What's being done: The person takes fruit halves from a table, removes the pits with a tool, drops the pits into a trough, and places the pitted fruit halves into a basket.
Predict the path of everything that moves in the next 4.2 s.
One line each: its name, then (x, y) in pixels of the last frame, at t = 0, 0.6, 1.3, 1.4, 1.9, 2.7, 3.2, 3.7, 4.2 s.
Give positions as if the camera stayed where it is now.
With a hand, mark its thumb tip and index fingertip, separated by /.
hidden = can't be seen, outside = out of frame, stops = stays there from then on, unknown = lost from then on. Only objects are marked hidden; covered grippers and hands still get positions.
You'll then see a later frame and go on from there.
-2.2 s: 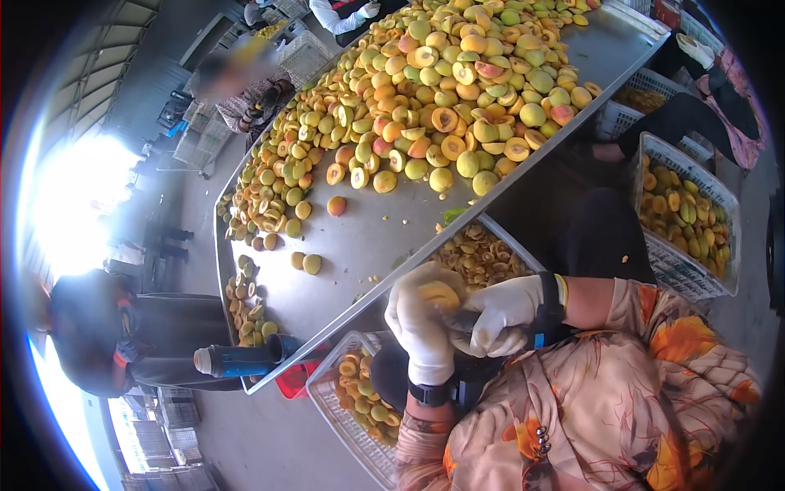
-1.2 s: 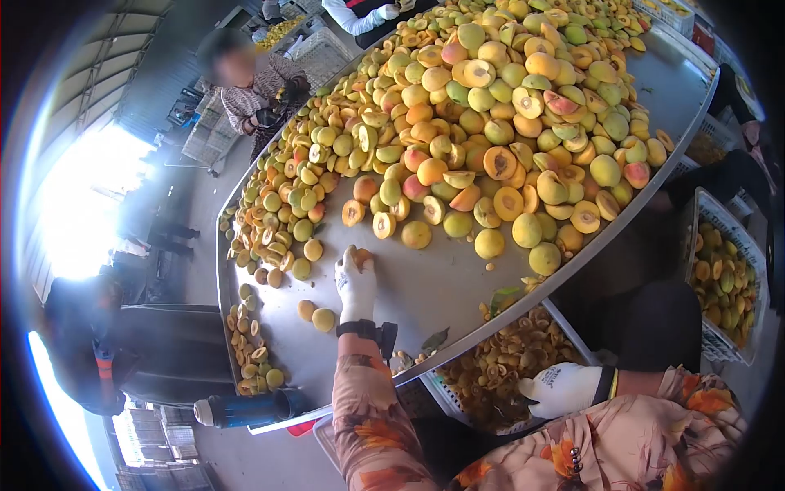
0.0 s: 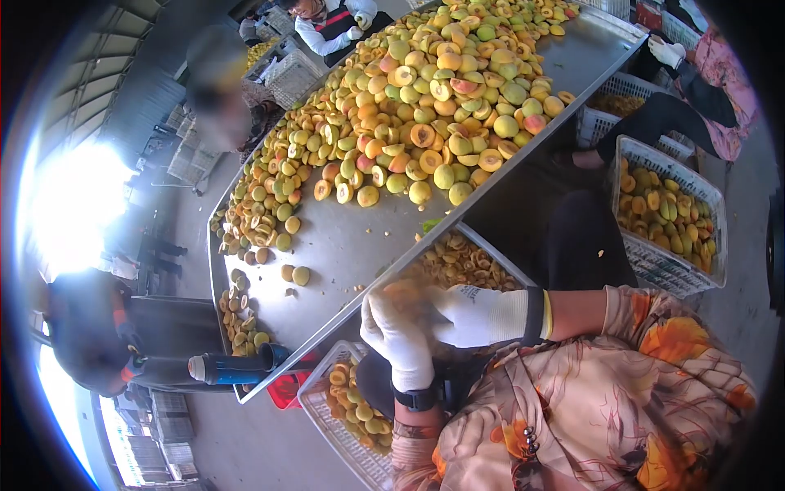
metal pitting tool: (434, 317) (418, 315) (411, 316) (414, 318) (412, 346) (420, 304) (425, 280) (427, 328) (425, 321)
red-blushed peach half: (402, 295) (388, 293) (378, 294) (383, 296) (355, 334) hidden hidden hidden hidden
yellow-orange peach half: (368, 195) (368, 195) (368, 195) (368, 195) (368, 195) (367, 194) (395, 268) (395, 304) (393, 299)
left hand: (368, 293)/(394, 278) (372, 279)/(394, 267) (359, 293)/(381, 277) (356, 293)/(384, 280) (331, 331)/(350, 324) (378, 193)/(364, 191) (365, 271)/(384, 244) (367, 304)/(375, 287) (360, 297)/(374, 284)
right hand: (430, 328)/(428, 310) (426, 342)/(433, 339) (429, 340)/(437, 337) (431, 339)/(439, 336) (445, 367)/(444, 362) (459, 295)/(460, 292) (425, 292)/(416, 269) (425, 340)/(411, 324) (424, 336)/(401, 320)

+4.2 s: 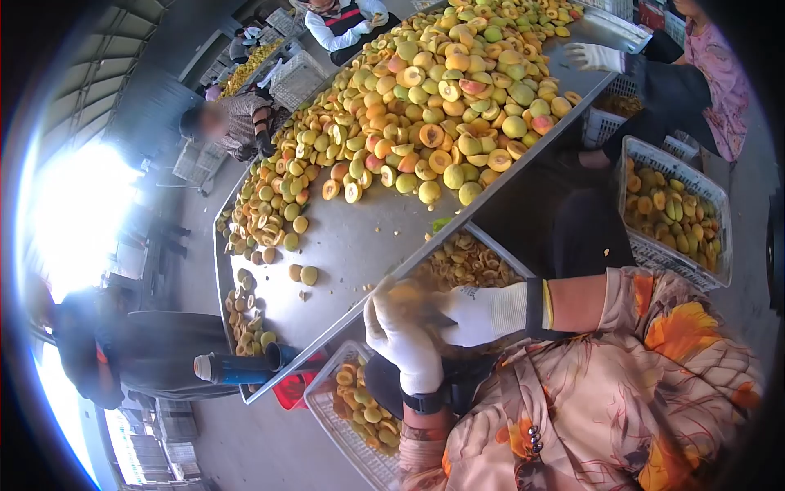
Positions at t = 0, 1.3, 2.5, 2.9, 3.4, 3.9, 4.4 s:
metal pitting tool: (438, 319) (438, 310) (436, 297) (433, 296) (440, 299) (446, 303) (446, 297)
yellow-orange peach half: (406, 297) (408, 294) (395, 287) (399, 290) (424, 283) (416, 281) (414, 273)
left hand: (374, 294)/(387, 281) (373, 285)/(400, 277) (358, 290)/(390, 266) (365, 292)/(399, 272) (416, 273)/(435, 279) (399, 281)/(408, 266) (380, 269)/(410, 259)
right hand: (437, 334)/(414, 318) (440, 327)/(427, 311) (445, 307)/(443, 288) (444, 303)/(446, 288) (469, 292)/(467, 281) (448, 327)/(441, 314) (453, 313)/(437, 303)

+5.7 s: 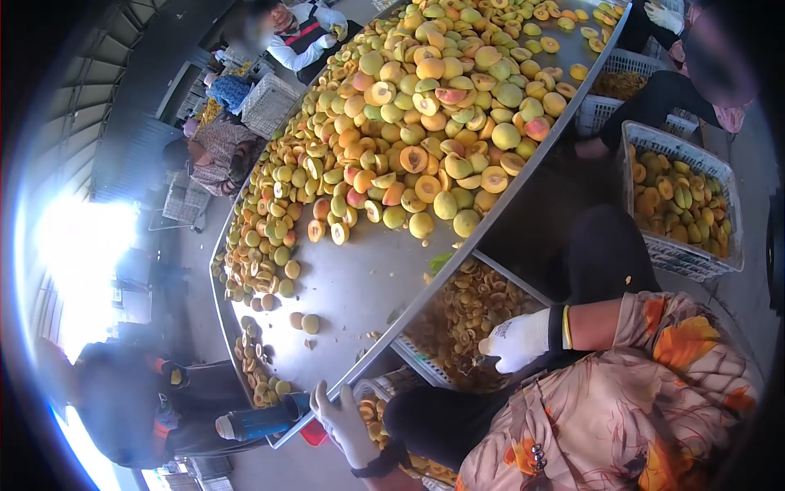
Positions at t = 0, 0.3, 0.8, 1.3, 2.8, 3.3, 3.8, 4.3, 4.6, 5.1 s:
metal pitting tool: hidden (492, 358) (461, 316) (465, 396) (462, 383) (447, 390) (451, 370) (454, 350) (455, 339) (456, 403)
yellow peach half: (421, 225) (420, 222) (413, 308) (426, 378) (436, 362) (378, 387) hidden hidden hidden hidden
yellow-orange peach half: (413, 200) (413, 200) (413, 200) (413, 200) (413, 200) (413, 200) (413, 200) (404, 229) (408, 327) (416, 390)
left hand: (344, 388)/(327, 381) (430, 229)/(401, 221) (394, 323)/(401, 282) (393, 391)/(410, 358) (402, 363)/(434, 346) (368, 383)/(375, 371) (379, 264)/(368, 258) (410, 231)/(401, 219) (418, 329)/(409, 306) (389, 403)/(397, 373)
right hand: (504, 365)/(502, 356) (513, 359)/(507, 352) (466, 337)/(457, 317) (461, 407)/(455, 391) (484, 417)/(482, 414) (482, 417)/(479, 416) (505, 336)/(502, 334) (485, 320)/(482, 308) (453, 352)/(444, 328) (455, 412)/(445, 397)

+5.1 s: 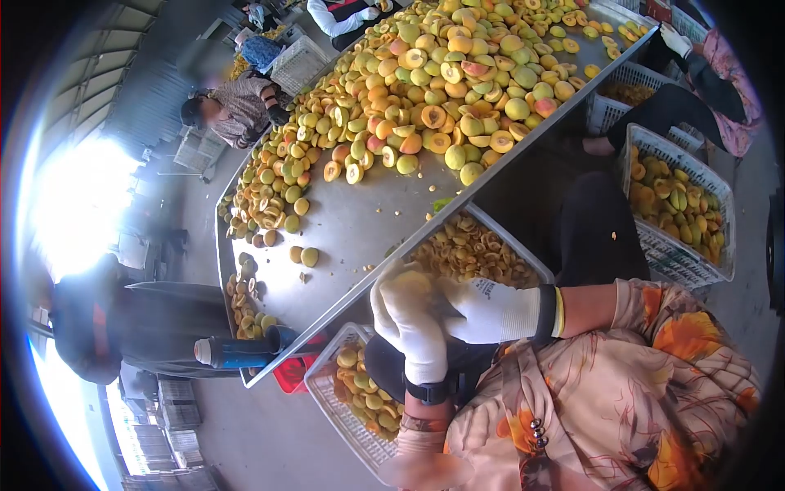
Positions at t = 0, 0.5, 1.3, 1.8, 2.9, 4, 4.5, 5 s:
metal pitting tool: (445, 309) (445, 300) (437, 289) (439, 282) hidden (441, 308) (439, 297) (446, 294)
yellow-orange peach half: (408, 287) (409, 279) (412, 261) (417, 262) hidden hidden hidden hidden
yellow-green peach half: (455, 156) (455, 156) (455, 156) (455, 156) (451, 154) (407, 284) (410, 271) (420, 269)
left hand: (383, 286)/(394, 266) (384, 267)/(403, 258) (379, 249)/(405, 242) (393, 251)/(419, 240) (464, 154)/(447, 143) (377, 281)/(397, 265) (378, 259)/(399, 248) (390, 255)/(410, 249)
right hand: (443, 318)/(435, 303) (452, 320)/(435, 317) (445, 304)/(421, 296) (459, 310)/(469, 304) (496, 286)/(492, 281) (437, 318)/(424, 303) (441, 317)/(415, 302) (440, 307)/(427, 302)

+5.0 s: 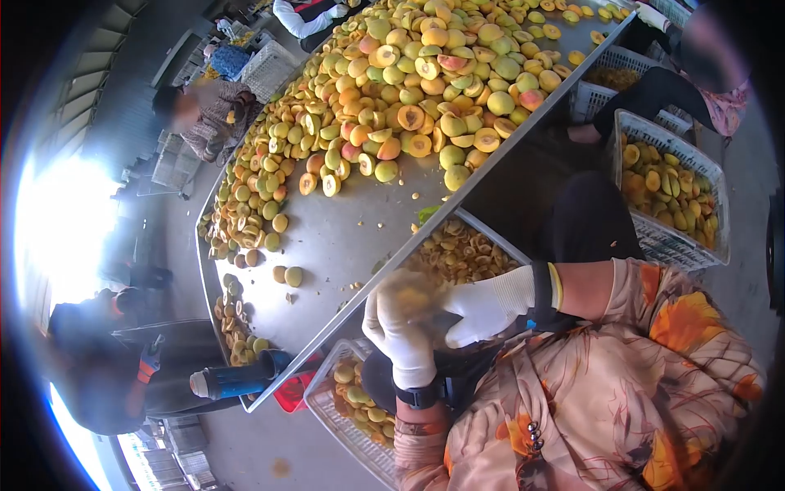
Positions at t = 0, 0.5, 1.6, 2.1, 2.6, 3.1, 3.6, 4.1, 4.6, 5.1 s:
metal pitting tool: (442, 320) (440, 340) (411, 290) (465, 292) (454, 268) (441, 239) (444, 308) (442, 330) (443, 316) (446, 312)
yellow-green peach half: (411, 298) (393, 296) (380, 319) hidden hidden hidden hidden hidden hidden hidden
yellow-green peach half: (386, 171) (386, 171) (386, 171) (386, 171) (381, 163) (391, 227) (409, 296) (406, 305) (408, 292) (411, 289)
peach pit: hidden (416, 336) (395, 273) hidden hidden hidden hidden hidden hidden hidden
left hand: (378, 289)/(399, 278) (350, 288)/(385, 270) (390, 322)/(401, 310) (319, 357)/(314, 357) (400, 165)/(376, 159) (370, 219)/(386, 202) (385, 295)/(399, 268) (373, 306)/(396, 287) (366, 297)/(391, 269) (375, 301)/(393, 266)
right hand: (436, 336)/(422, 330) (476, 371)/(479, 364) (409, 323)/(403, 299) (480, 294)/(472, 285) (479, 288)/(477, 284) (446, 260)/(442, 240) (442, 314)/(434, 292) (448, 355)/(421, 338) (446, 337)/(411, 321) (457, 331)/(422, 315)

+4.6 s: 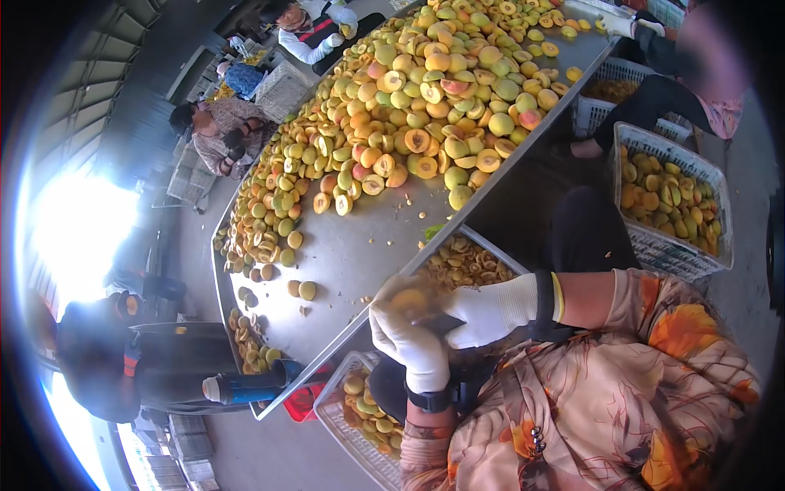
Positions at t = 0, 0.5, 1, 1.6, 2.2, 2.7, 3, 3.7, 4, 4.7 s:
metal pitting tool: (442, 323) (445, 320) (441, 316) (435, 326) (445, 313) (455, 300) (444, 276) (436, 317) (434, 331) (448, 324)
pale yellow peach half: (343, 204) (343, 204) (343, 204) (343, 204) (343, 204) (344, 201) (355, 217) (404, 304) (403, 313) (424, 305)
left hand: (371, 304)/(395, 280) (379, 307)/(397, 278) (375, 291)/(406, 279) (384, 302)/(418, 299) (326, 372)/(318, 368) (356, 200)/(342, 194) (360, 213)/(353, 210) (371, 309)/(392, 280) (371, 321)/(389, 297) (395, 295)/(416, 289)
right hand: (444, 343)/(413, 327) (454, 337)/(423, 323) (444, 336)/(418, 324) (456, 354)/(454, 352) (461, 328)/(460, 317) (468, 301)/(467, 294) (455, 284)/(457, 274) (431, 319)/(433, 307) (431, 337)/(433, 332) (446, 336)/(444, 331)

